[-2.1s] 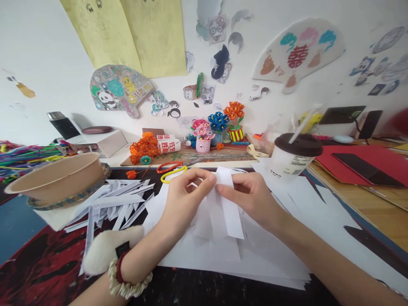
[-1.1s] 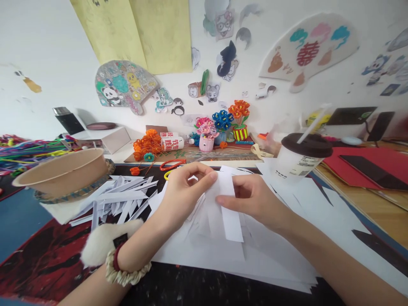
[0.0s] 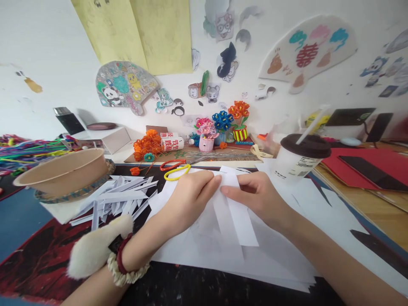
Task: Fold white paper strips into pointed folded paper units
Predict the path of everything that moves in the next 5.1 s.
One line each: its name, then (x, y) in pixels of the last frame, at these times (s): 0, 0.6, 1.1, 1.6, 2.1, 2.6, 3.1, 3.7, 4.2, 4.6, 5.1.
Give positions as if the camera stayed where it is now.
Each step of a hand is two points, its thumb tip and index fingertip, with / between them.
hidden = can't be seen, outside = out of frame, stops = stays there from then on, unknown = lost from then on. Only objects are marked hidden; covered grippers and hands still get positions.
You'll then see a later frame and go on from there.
white folded paper strip: (235, 208) (235, 200) (231, 162) (219, 163) (225, 158) (219, 157) (222, 156) (221, 160) (224, 162) (227, 162) (229, 161)
left hand: (218, 178)/(204, 195) (223, 176)/(218, 188) (219, 173)/(210, 180) (226, 184)/(226, 183) (212, 178)/(223, 182) (219, 177)/(207, 161) (222, 177)/(216, 186) (223, 179)/(215, 189) (228, 181)/(214, 192) (225, 182)/(213, 193) (221, 176)/(219, 190)
right hand: (218, 189)/(227, 205) (220, 194)/(231, 202) (223, 174)/(219, 176) (225, 173)/(227, 184) (231, 168)/(233, 180) (228, 174)/(228, 182) (225, 176)/(223, 181) (222, 178)/(222, 186) (223, 181)/(221, 185) (224, 182)/(221, 182) (225, 181)/(224, 181)

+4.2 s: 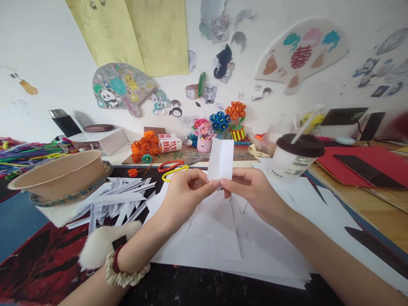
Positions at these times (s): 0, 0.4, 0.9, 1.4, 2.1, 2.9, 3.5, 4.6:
white folded paper strip: (221, 162) (224, 163) (225, 162) (226, 161) (223, 162) (233, 185) (217, 193) (225, 196)
left hand: (224, 181)/(211, 192) (222, 182)/(210, 194) (218, 176)/(216, 190) (228, 185)/(225, 198) (220, 177)/(214, 187) (222, 186)/(216, 195) (208, 175)/(206, 180) (216, 181)/(217, 185)
right hand: (220, 181)/(218, 185) (220, 182)/(217, 182) (222, 181)/(221, 181) (224, 179)/(228, 185) (221, 178)/(222, 184) (219, 176)/(220, 179) (217, 180)/(220, 189) (221, 174)/(231, 191)

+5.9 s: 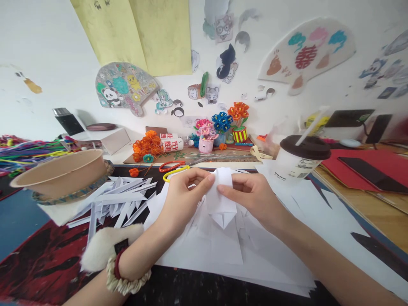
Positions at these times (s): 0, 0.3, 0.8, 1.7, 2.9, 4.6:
white folded paper strip: (221, 198) (224, 199) (228, 202) (228, 200) (231, 202) (230, 198)
left hand: (216, 177)/(215, 184) (217, 178)/(215, 187) (218, 179)/(217, 184) (219, 175)/(216, 186) (222, 182)/(218, 189) (217, 180)/(212, 187)
right hand: (216, 187)/(214, 190) (216, 186)/(215, 189) (216, 188)/(222, 195) (217, 191)/(221, 198) (218, 186)/(227, 199) (219, 187)/(218, 192)

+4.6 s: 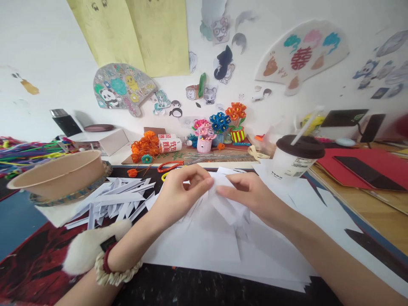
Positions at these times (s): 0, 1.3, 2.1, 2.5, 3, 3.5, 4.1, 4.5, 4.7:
white folded paper strip: (228, 197) (217, 163) (219, 165) (219, 165) (219, 167) (220, 164) (223, 161) (227, 159) (230, 164)
left hand: (215, 179)/(209, 186) (221, 184)/(219, 191) (223, 187)/(224, 196) (224, 188)/(224, 197) (225, 188)/(224, 198) (223, 185)/(218, 195) (220, 181)/(215, 195) (214, 179)/(217, 187) (208, 179)/(217, 167)
right hand: (216, 186)/(216, 191) (219, 179)/(223, 191) (220, 183)/(225, 194) (220, 184)/(226, 193) (220, 185)/(227, 194) (222, 180)/(224, 194) (225, 176)/(224, 194) (224, 174)/(226, 188) (229, 171)/(232, 185)

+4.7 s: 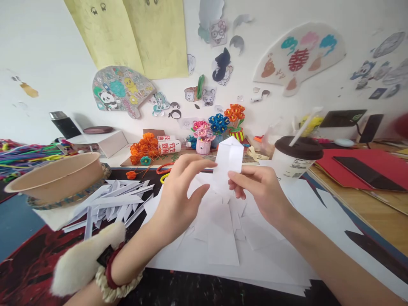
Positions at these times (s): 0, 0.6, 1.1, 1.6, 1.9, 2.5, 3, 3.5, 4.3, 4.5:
white folded paper strip: (228, 166) (221, 161) (218, 160) (216, 162) (216, 163) (213, 164) (217, 163) (217, 163) stops
left hand: (206, 181)/(215, 169) (206, 185)/(216, 186) (213, 181)/(207, 179) (214, 180)/(209, 189) (215, 181)/(209, 192) (214, 179)/(209, 191) (217, 181)/(209, 192) (218, 182)/(208, 192) (218, 183)/(212, 195) (216, 182)/(210, 195)
right hand: (227, 173)/(230, 187) (227, 172)/(233, 192) (221, 179)/(223, 192) (214, 189)/(216, 197) (214, 192)/(215, 202) (219, 189)/(215, 202) (218, 185)/(219, 198) (217, 189)/(218, 200) (218, 190)/(218, 196) (218, 189)/(218, 196)

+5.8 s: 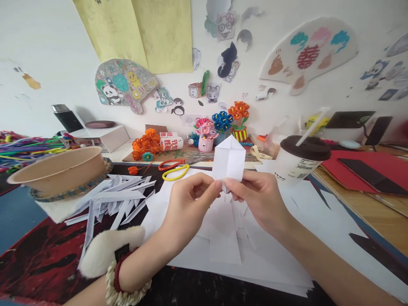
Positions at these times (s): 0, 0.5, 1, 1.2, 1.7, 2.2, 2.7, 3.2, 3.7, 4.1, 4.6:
white folded paper strip: (229, 162) (231, 162) (236, 159) (232, 162) (221, 174) (220, 187) (220, 201) (223, 205) (222, 207) (222, 207) (222, 211)
left hand: (223, 183)/(222, 197) (229, 186)/(230, 201) (226, 184)/(226, 192) (216, 178)/(214, 183) (211, 178)/(207, 184) (210, 191)/(208, 192) (208, 201)/(209, 203) (211, 200)/(213, 203) (208, 201)/(214, 202) (209, 200)/(220, 203) (213, 206)/(216, 212)
right hand: (225, 180)/(229, 193) (227, 179)/(232, 195) (226, 177)/(230, 190) (223, 175)/(224, 187) (229, 168)/(224, 176) (223, 188)/(226, 189) (226, 200)/(228, 205) (232, 199)/(229, 203) (234, 200)/(228, 204) (236, 199)/(225, 204) (236, 204)/(227, 212)

